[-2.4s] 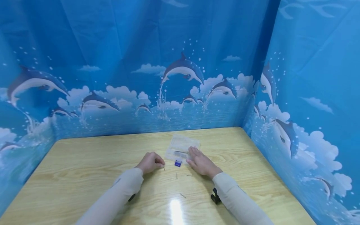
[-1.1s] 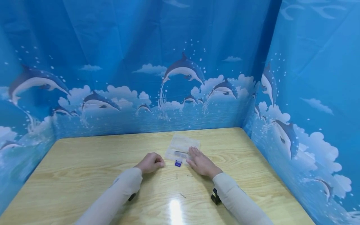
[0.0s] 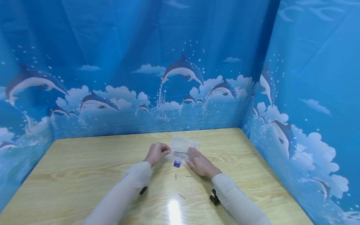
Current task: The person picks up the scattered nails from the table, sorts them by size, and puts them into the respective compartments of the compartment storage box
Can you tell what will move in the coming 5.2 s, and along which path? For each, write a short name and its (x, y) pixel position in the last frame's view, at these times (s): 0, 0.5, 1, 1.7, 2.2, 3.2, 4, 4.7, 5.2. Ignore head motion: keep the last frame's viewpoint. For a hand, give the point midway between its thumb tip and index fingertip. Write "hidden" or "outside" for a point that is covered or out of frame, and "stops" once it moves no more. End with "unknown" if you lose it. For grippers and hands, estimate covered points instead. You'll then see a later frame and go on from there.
small dark metal nail: (176, 177) (176, 177) (176, 177) (176, 177) (176, 177) (176, 177) (175, 175) (175, 175) (171, 166)
left hand: (170, 152) (172, 154) (172, 154) (171, 155) (168, 163) (176, 180) (174, 177) (172, 177) (169, 168)

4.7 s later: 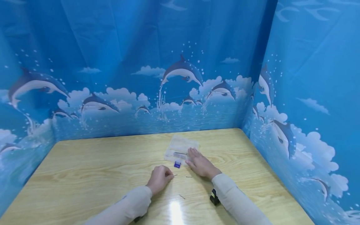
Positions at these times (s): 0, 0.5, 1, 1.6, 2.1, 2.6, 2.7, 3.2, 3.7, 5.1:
small dark metal nail: (175, 176) (171, 167) (171, 154) hidden hidden hidden hidden hidden hidden hidden
left hand: (172, 177) (169, 168) (169, 155) (170, 155) (170, 154) (171, 154) (172, 154) (179, 160) (184, 173) (187, 177)

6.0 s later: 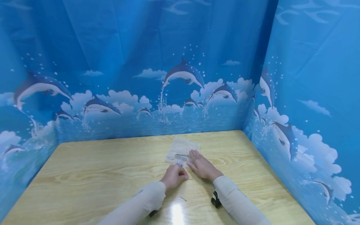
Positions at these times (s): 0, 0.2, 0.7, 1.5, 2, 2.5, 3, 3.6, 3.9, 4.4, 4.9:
small dark metal nail: (190, 179) (187, 174) (178, 163) (173, 156) hidden hidden hidden hidden hidden hidden hidden
left hand: (187, 178) (184, 174) (175, 164) (171, 156) (172, 155) (172, 155) (172, 155) (172, 157) (174, 164) (180, 188) (180, 198)

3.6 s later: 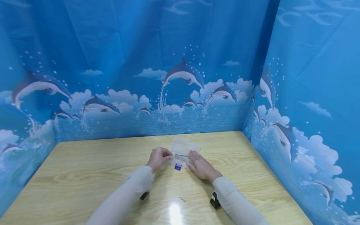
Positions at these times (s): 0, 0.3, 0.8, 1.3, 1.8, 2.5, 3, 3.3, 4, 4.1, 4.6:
small dark metal nail: (182, 199) (182, 199) (182, 199) (182, 199) (183, 200) (183, 200) (183, 200) (183, 201) (183, 201) (183, 200) (175, 170)
left hand: (172, 157) (173, 164) (179, 189) (179, 198) (180, 199) (180, 199) (180, 200) (181, 201) (183, 201) (182, 199) (174, 171)

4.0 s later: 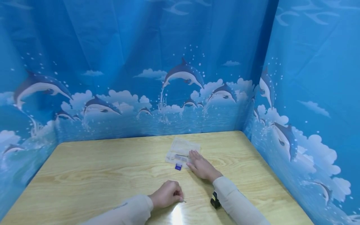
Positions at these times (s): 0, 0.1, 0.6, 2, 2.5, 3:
small dark metal nail: (184, 201) (184, 200) (176, 170) hidden hidden hidden
left hand: (183, 200) (183, 199) (174, 171) (173, 157) (172, 157) unknown

